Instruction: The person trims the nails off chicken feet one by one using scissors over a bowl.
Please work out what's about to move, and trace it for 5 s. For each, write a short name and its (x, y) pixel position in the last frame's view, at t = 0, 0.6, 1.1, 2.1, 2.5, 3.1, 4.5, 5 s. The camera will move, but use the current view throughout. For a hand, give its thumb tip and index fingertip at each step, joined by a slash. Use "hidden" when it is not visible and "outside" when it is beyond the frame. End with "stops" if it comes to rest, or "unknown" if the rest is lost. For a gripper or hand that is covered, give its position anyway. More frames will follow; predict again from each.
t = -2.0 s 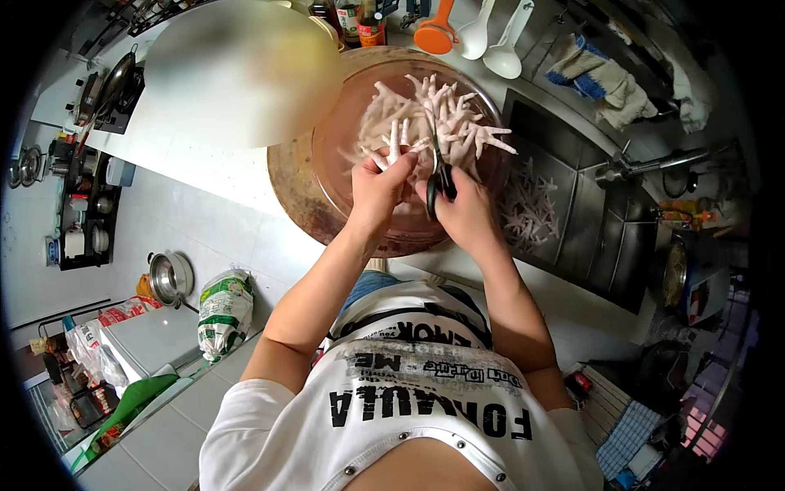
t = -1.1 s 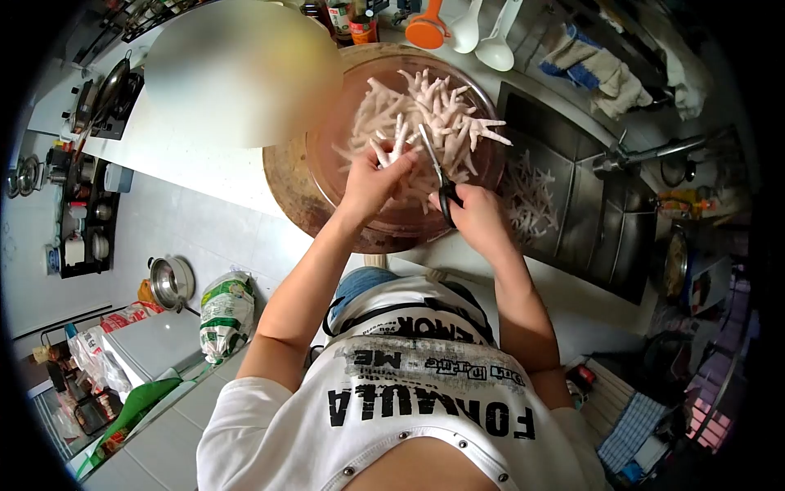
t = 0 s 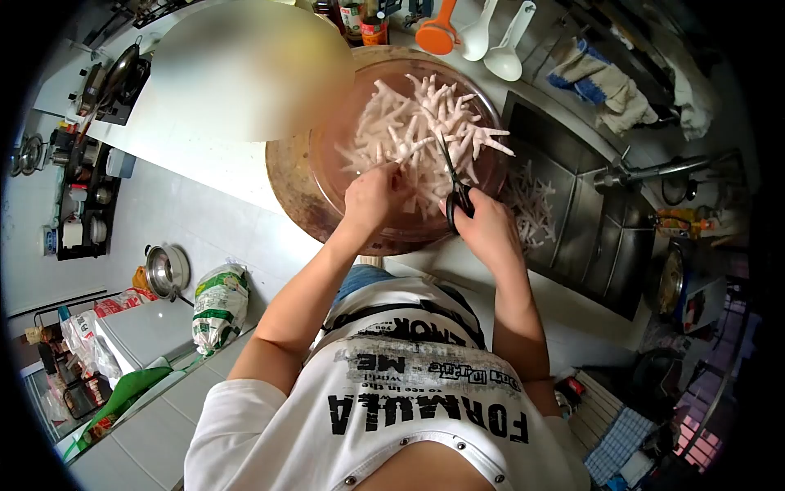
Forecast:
black-handled scissors: (455, 182) (441, 179) (456, 190) (454, 183) (450, 186) (445, 187) (583, 235) (482, 214)
raw chicken foot: (396, 169) (401, 161) (403, 163) (411, 166) (398, 152) (409, 161) hidden hidden
left hand: (415, 189)/(394, 182) (418, 166)/(414, 166) (411, 162)/(404, 135) (415, 182)/(422, 162) (403, 151)/(409, 154) (409, 155)/(420, 166) (464, 182)/(458, 151) (391, 158)/(383, 159)
right hand: (446, 203)/(465, 210) (438, 207)/(466, 207) (447, 211)/(469, 223) (447, 204)/(470, 208) (443, 210)/(471, 214) (440, 217)/(470, 213) (578, 239)/(556, 254) (473, 219)/(471, 234)

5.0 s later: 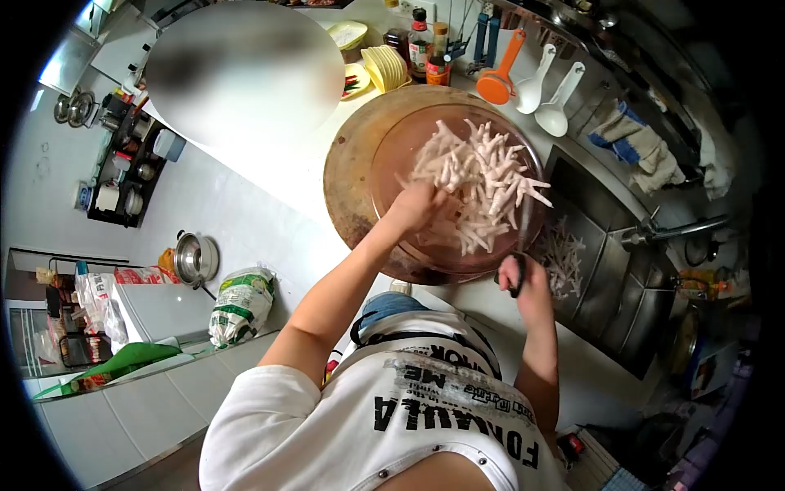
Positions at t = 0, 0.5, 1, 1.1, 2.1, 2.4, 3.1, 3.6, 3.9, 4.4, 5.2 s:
black-handled scissors: (519, 255) (480, 205) (486, 204) (487, 210) (493, 217) (496, 217) (477, 218) (480, 226) (489, 227) (483, 230) (485, 242)
raw chicken foot: (442, 188) (442, 185) (449, 182) (450, 182) (453, 193) (454, 193) (453, 200) (453, 198) (454, 199) (448, 213) (450, 202)
left hand: (443, 195)/(435, 194) (451, 187)/(456, 196) (465, 190)/(468, 186) (464, 191)/(468, 188) (461, 202)/(464, 197) (448, 187)/(456, 195) (459, 203)/(450, 205) (460, 214)/(452, 210) (459, 204)/(453, 200) (459, 201)/(460, 196) (463, 218)/(464, 188)
right hand: (510, 259)/(507, 272) (465, 227)/(485, 232) (475, 228)/(497, 232) (478, 230)/(501, 233) (482, 235)/(496, 247) (481, 235)/(502, 245) (473, 241)/(496, 236) (482, 251)/(501, 249) (480, 245)/(496, 259) (469, 248)/(491, 256) (480, 263)/(499, 273)

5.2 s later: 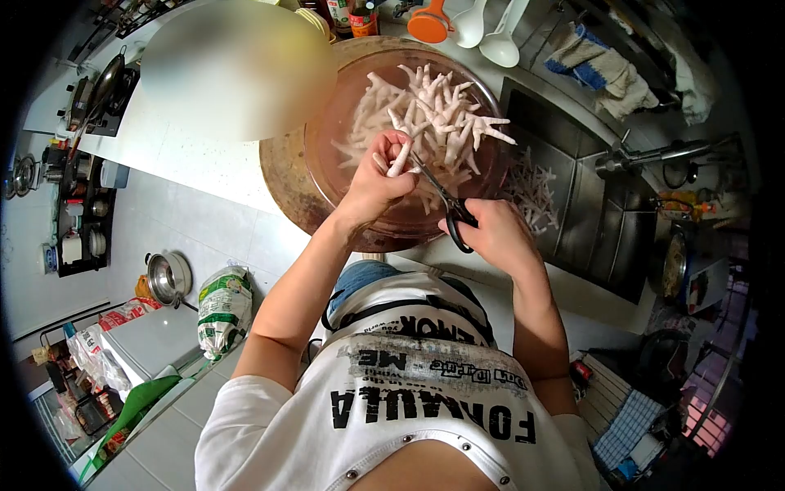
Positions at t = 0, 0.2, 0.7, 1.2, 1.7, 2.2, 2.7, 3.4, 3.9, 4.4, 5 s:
black-handled scissors: (445, 199) (452, 203) (462, 166) (459, 188) (454, 200) (454, 193) (460, 205) (577, 205) (536, 199) (458, 190) (459, 202)
raw chicken foot: (396, 162) (400, 162) (414, 178) (404, 149) (412, 152) (414, 148) (413, 153) hidden hidden hidden hidden
raw chicken foot: hidden hidden hidden hidden hidden hidden hidden hidden (442, 147) (416, 153) (412, 155)
left hand: (415, 177)/(409, 142) (417, 178)/(417, 143) (427, 174)/(432, 138) (416, 166)/(419, 167) (428, 166)/(427, 161) (427, 171)/(428, 163) (426, 171)/(423, 171) (481, 179)/(471, 160) (442, 173)/(433, 157) (424, 165)/(429, 164) (425, 166)/(426, 168)
right hand: (444, 225)/(469, 230) (446, 224)/(469, 231) (428, 192)/(431, 181) (441, 212)/(472, 210) (445, 227)/(478, 221) (443, 223)/(476, 220) (453, 225)/(478, 228) (571, 209)/(549, 219) (517, 212)/(509, 222) (456, 214)/(483, 214) (458, 227)/(481, 230)

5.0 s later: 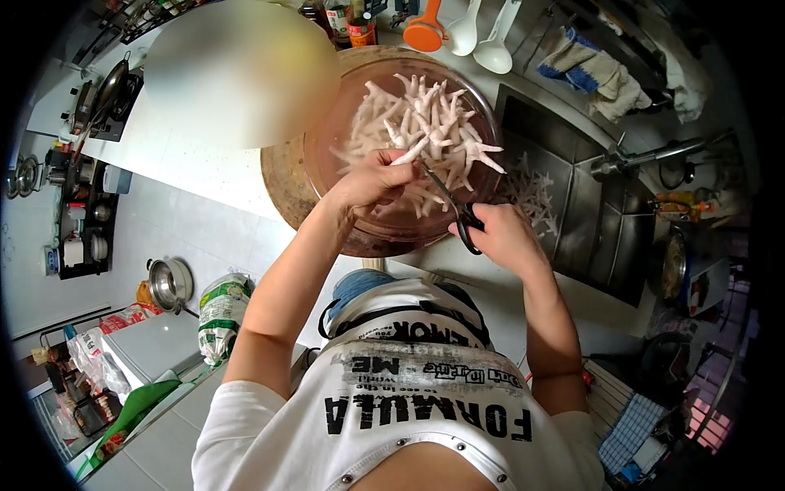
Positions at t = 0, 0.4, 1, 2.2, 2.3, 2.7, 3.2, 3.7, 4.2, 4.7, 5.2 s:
black-handled scissors: (453, 205) (456, 220) (467, 212) (469, 211) (470, 212) (474, 220) (470, 218) (467, 221) (487, 207) (462, 208) (462, 207)
raw chicken foot: (406, 160) (417, 172) (421, 192) (427, 193) (429, 194) (429, 198) (434, 196) (433, 193) (436, 193) (430, 186) (437, 190)
left hand: (419, 170)/(420, 173) (423, 177)/(425, 183) (421, 182)/(428, 195) (430, 185)/(436, 196) (431, 186)/(436, 197) (429, 187)/(428, 199) (438, 187)/(441, 197) (434, 183)/(439, 193) (434, 180)/(449, 164) (434, 191)/(436, 180) (439, 198)/(440, 184)
right hand: (452, 230)/(475, 232) (454, 241)/(474, 249) (468, 234)/(494, 229) (469, 237)/(499, 226) (471, 237)/(499, 227) (476, 241)/(500, 236) (468, 244)/(492, 242) (464, 242)/(483, 243) (474, 226)/(486, 238) (454, 234)/(482, 230) (449, 233)/(478, 231)

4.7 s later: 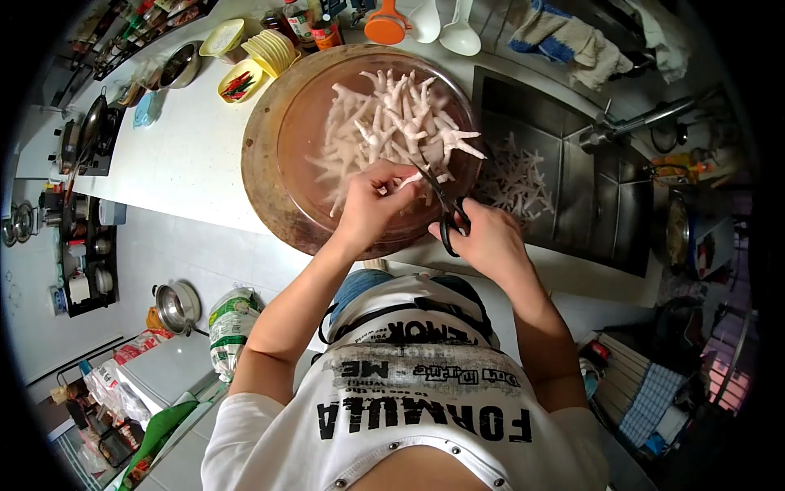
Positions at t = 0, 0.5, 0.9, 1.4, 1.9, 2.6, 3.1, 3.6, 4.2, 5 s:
black-handled scissors: (443, 201) (441, 200) (438, 205) (438, 209) (459, 175) (429, 192) (433, 209) (561, 184) (556, 198) (422, 176)
raw chicken foot: (406, 183) (413, 187) (416, 192) (410, 189) (423, 196) (396, 180) (400, 191) (499, 166) hidden hidden
raw chicken foot: hidden hidden hidden hidden hidden hidden hidden hidden (370, 131) (390, 166)
left hand: (410, 187)/(411, 176) (415, 194)/(416, 179) (412, 199)/(416, 185) (412, 192)/(409, 180) (425, 213)/(435, 156) (410, 178)/(403, 171) (405, 196)/(403, 186) (501, 176)/(492, 142) (377, 138)/(368, 131) (399, 167)/(396, 157)
right hand: (436, 229)/(466, 222) (431, 229)/(462, 223) (433, 235)/(460, 229) (429, 229)/(452, 241) (431, 196)/(437, 198) (421, 224)/(453, 221) (430, 230)/(454, 228) (548, 195)/(533, 206) (540, 203)/(526, 217) (421, 206)/(445, 200)

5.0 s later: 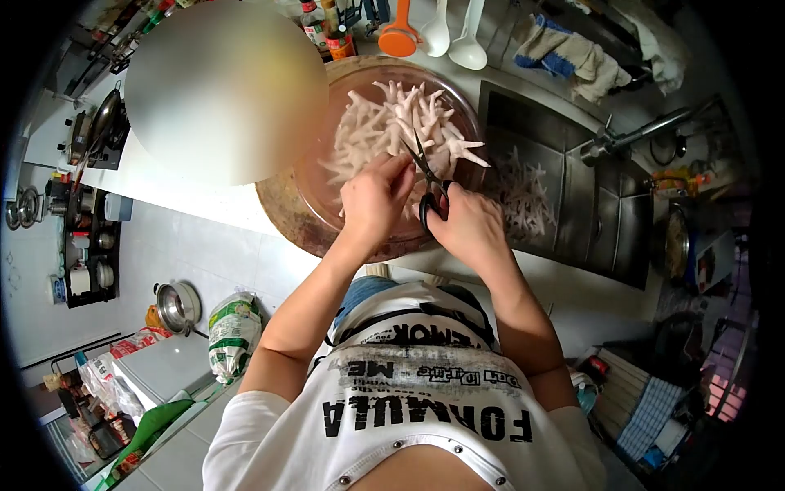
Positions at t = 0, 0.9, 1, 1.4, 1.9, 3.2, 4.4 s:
black-handled scissors: (429, 180) (440, 189) (438, 184) (439, 198) (445, 190) (439, 194) (475, 156)
raw chicken foot: (400, 169) (394, 173) (400, 174) (395, 180) (389, 182) (408, 182) (419, 176)
left hand: (408, 170)/(406, 161) (412, 166)/(414, 164) (416, 169)/(418, 165) (403, 184)/(405, 168) (401, 163)/(406, 161) (415, 184)/(402, 169) (433, 190)/(436, 192)
right hand: (428, 208)/(451, 204) (427, 209)/(451, 213) (426, 208)/(453, 212) (437, 215)/(459, 224) (433, 206)/(451, 220) (427, 217)/(459, 228) (439, 179)/(444, 177)

